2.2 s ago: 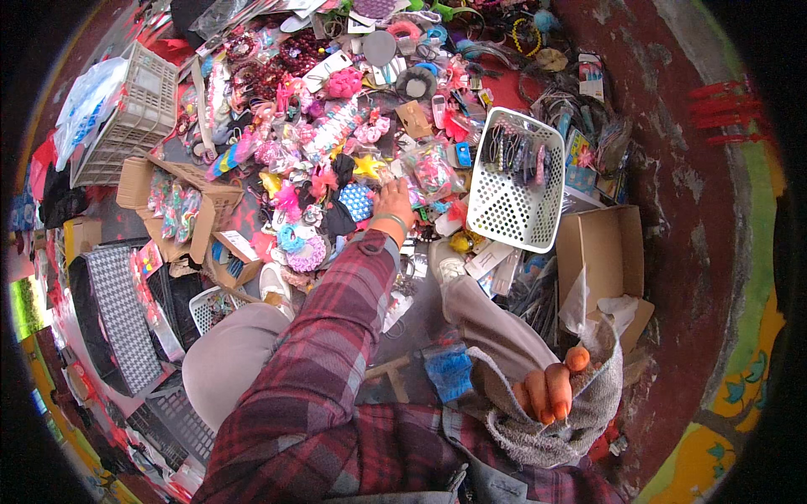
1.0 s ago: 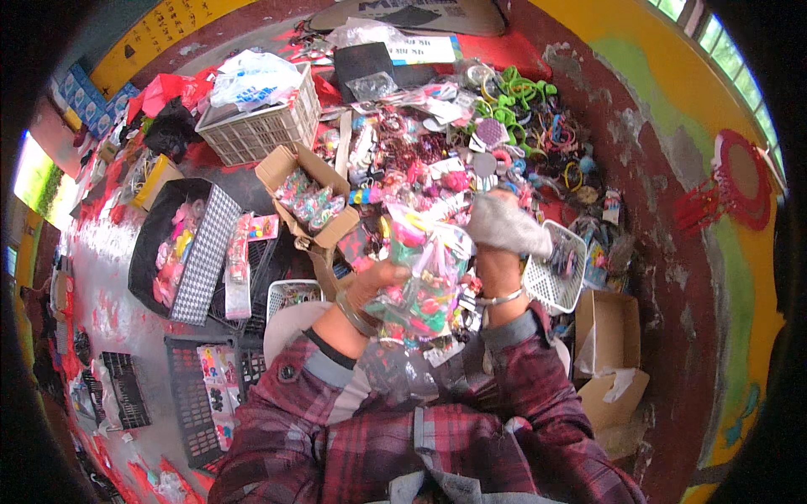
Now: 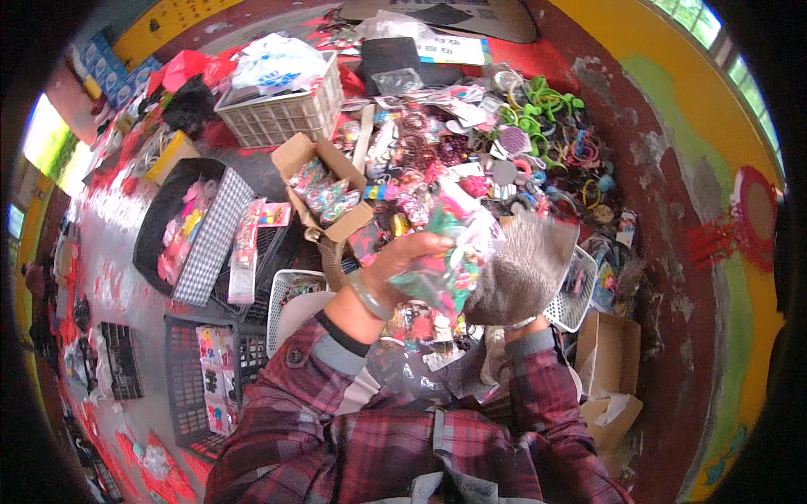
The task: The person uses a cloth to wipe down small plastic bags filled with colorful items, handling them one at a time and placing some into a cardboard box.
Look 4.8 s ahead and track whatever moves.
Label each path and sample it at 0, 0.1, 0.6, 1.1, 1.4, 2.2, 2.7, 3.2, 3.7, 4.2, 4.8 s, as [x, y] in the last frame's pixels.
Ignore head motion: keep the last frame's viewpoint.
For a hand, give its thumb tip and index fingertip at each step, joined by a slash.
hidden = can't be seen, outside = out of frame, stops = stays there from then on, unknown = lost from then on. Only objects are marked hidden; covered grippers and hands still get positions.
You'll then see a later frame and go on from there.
grey cloth: [523, 267] [499, 282] [523, 246] [467, 276] [472, 252] [490, 273] [521, 268] [567, 250] [490, 272] [510, 261] [506, 258]
clear plastic bag of colorful items: [448, 256] [448, 250] [436, 235] [469, 225] hidden hidden [469, 299] [471, 235] [479, 232] [495, 239] [488, 250]
left hand: [440, 239]/[473, 233] [443, 233]/[473, 230] [403, 194]/[452, 197] [459, 228]/[474, 222] [471, 251]/[481, 246] [474, 263]/[492, 259] [489, 278]/[504, 270] [472, 265]/[469, 212] [471, 271]/[483, 244] [476, 275]/[490, 252] [476, 284]/[491, 264]
right hand: [484, 260]/[492, 232] [477, 280]/[483, 263] [493, 242]/[498, 211] [479, 249]/[485, 224] [482, 248]/[482, 230] [510, 247]/[515, 249] [544, 237]/[531, 228] [612, 219]/[583, 224] [498, 253]/[492, 228] [517, 242]/[509, 235] [506, 245]/[497, 239]

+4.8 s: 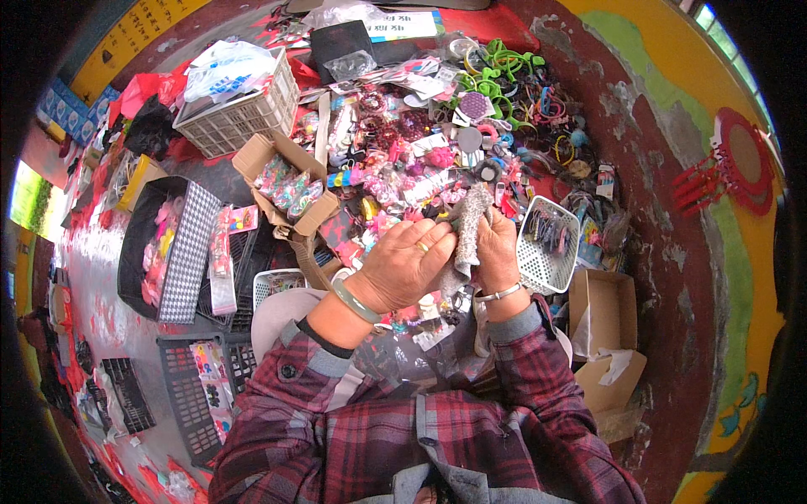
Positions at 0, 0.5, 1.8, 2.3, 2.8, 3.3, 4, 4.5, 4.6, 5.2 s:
grey cloth: [472, 227] [516, 202] [413, 221] [484, 256] [468, 248] [454, 235] [507, 226] [428, 205] [432, 218] [399, 218]
clear plastic bag of colorful items: [449, 220] [432, 214] [389, 186] [438, 228] [438, 208] [430, 212] [444, 248] [418, 258] [420, 243] [388, 240]
left hand: [441, 259]/[453, 235] [431, 244]/[413, 188] [373, 189]/[407, 187] [420, 216]/[438, 193] [427, 205]/[415, 185] [417, 207]/[427, 195] [424, 205]/[445, 210] [400, 196]/[429, 202] [396, 195]/[423, 202] [370, 191]/[404, 191]
right hand: [470, 213]/[459, 208] [560, 188]/[532, 171] [392, 257]/[395, 222] [492, 185]/[452, 186] [479, 185]/[456, 187] [443, 203]/[460, 214] [543, 187]/[515, 191] [438, 218]/[426, 199] [447, 204]/[428, 201] [405, 249]/[398, 210]

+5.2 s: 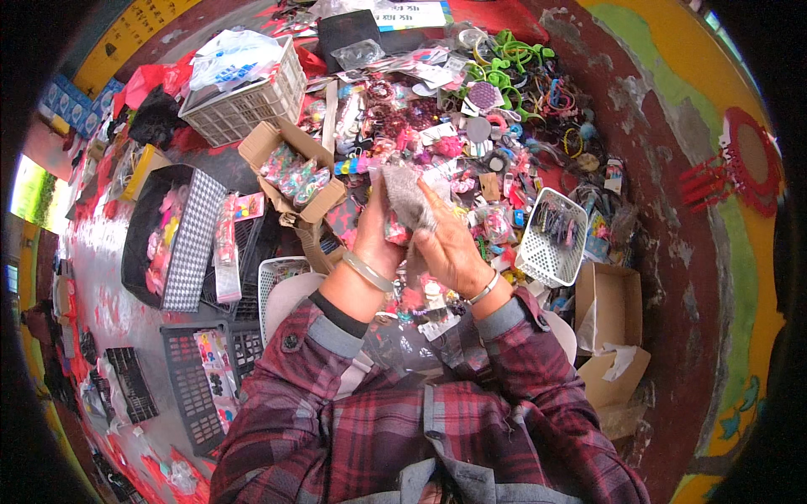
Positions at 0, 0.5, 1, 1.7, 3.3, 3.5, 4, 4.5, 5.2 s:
grey cloth: [407, 204] [416, 214] [519, 186] [441, 192] [437, 215] [443, 223] [500, 212] [423, 195] [433, 201]
clear plastic bag of colorful items: [396, 227] [400, 185] [431, 213] [417, 172] [426, 269] [427, 275] [423, 224] [420, 231] [397, 197]
left hand: [378, 177]/[413, 178] [411, 209]/[432, 196] [418, 183]/[452, 183] [409, 189]/[442, 182] [432, 236]/[445, 214] [445, 250]/[456, 227] [400, 197]/[425, 191] [407, 186]/[435, 186] [369, 167]/[403, 155]
right hand: [414, 236]/[407, 196] [401, 247]/[413, 208] [579, 171]/[543, 150] [427, 240]/[432, 202] [481, 219]/[461, 196] [461, 218]/[443, 203] [519, 166]/[498, 172] [445, 200]/[434, 181] [439, 214]/[436, 189]

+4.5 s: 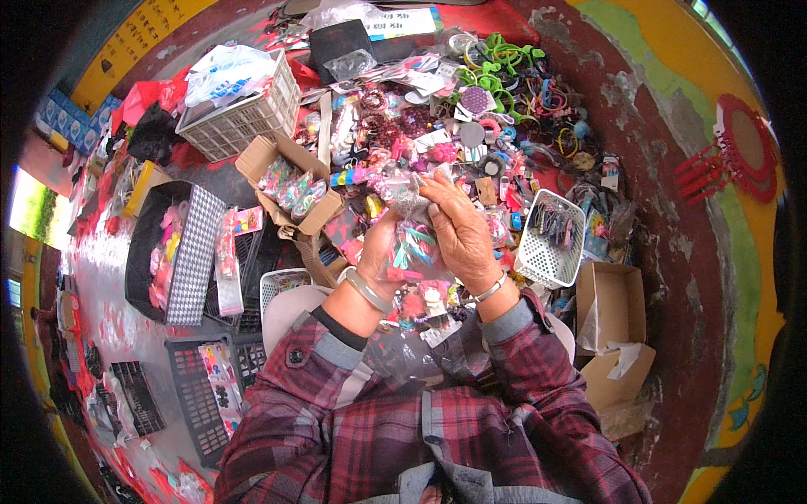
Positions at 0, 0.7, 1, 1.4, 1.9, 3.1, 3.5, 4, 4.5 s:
grey cloth: [414, 204] [424, 209] [460, 212] [440, 223] [503, 206] [524, 233] [548, 225] [586, 223] [495, 201]
clear plastic bag of colorful items: [414, 239] [389, 207] [384, 205] [406, 223] [434, 168] [469, 229] [481, 222] [502, 247] [455, 192]
left hand: [399, 196]/[426, 194] [361, 179]/[393, 165] [345, 178]/[383, 167] [383, 203]/[406, 198] [413, 148]/[443, 149] [465, 218]/[485, 207] [480, 220]/[492, 202] [496, 231]/[519, 221] [436, 181]/[451, 177]
right hand: [436, 208]/[424, 189] [430, 223]/[426, 198] [499, 186]/[477, 172] [455, 200]/[436, 185] [518, 199]/[500, 173] [514, 221]/[507, 209] [544, 202]/[547, 189] [567, 187]/[563, 178] [488, 192]/[474, 170]

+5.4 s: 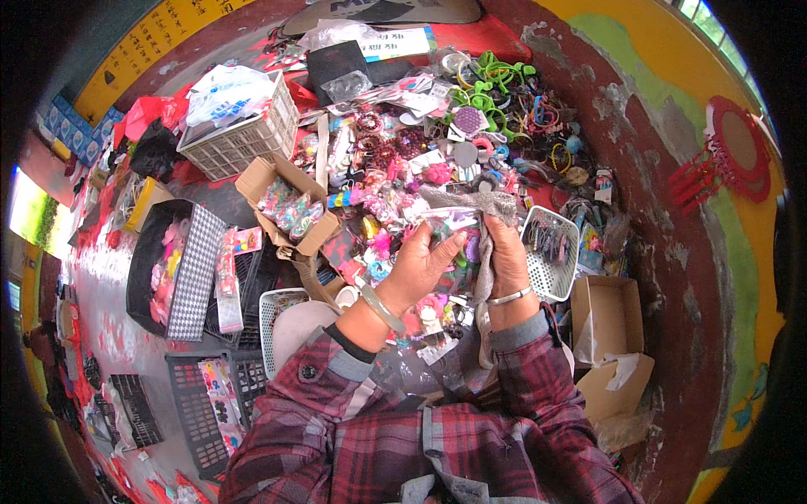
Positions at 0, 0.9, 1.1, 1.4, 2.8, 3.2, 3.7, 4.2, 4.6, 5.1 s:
grey cloth: [485, 220] [499, 252] [502, 229] [495, 213] [488, 234] [463, 220] [443, 238] [452, 233] [447, 222] [519, 207]
clear plastic bag of colorful items: [454, 242] [464, 245] [453, 244] [429, 276] [408, 219] [420, 229] [400, 205] [393, 210] [415, 238] [406, 212]
left hand: [460, 239]/[459, 223] [469, 267]/[467, 225] [450, 260]/[450, 223] [431, 289]/[437, 253] [400, 218]/[410, 192] [434, 232]/[433, 210] [410, 215]/[409, 201] [360, 192]/[388, 184] [403, 212]/[432, 210] [399, 206]/[407, 197]
right hand: [492, 210]/[479, 203] [506, 207]/[493, 203] [525, 198]/[500, 196] [488, 230]/[476, 212] [499, 201]/[474, 197] [464, 211]/[447, 205] [422, 246]/[433, 214] [487, 218]/[456, 186] [428, 234]/[440, 209] [564, 210]/[534, 170]

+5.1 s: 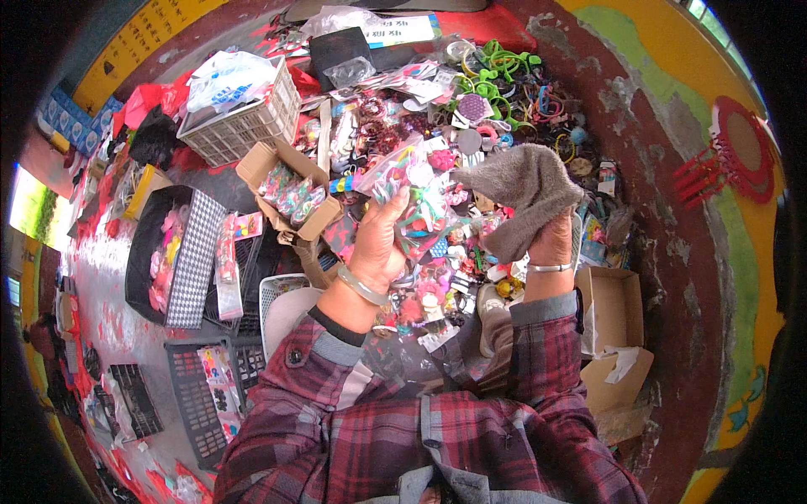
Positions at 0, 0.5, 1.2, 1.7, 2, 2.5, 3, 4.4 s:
grey cloth: [526, 193] [423, 226] [444, 224] [445, 221] [452, 218] [485, 217] [475, 203] [449, 228]
clear plastic bag of colorful items: [411, 195] hidden hidden hidden [456, 178] [450, 205] [444, 228] [412, 291]
left hand: [405, 189]/[413, 180] [448, 208]/[467, 210] [436, 217]/[442, 193] [427, 223]/[445, 211] [442, 221]/[439, 189] [450, 215]/[442, 184] [464, 256]/[463, 206] [427, 275]/[450, 235]
right hand: [572, 198]/[541, 157] [493, 241]/[461, 214] [499, 192]/[473, 192] [473, 194]/[489, 191] [463, 196]/[458, 186] [495, 195]/[464, 192] [485, 197]/[484, 178] [462, 229]/[439, 218]

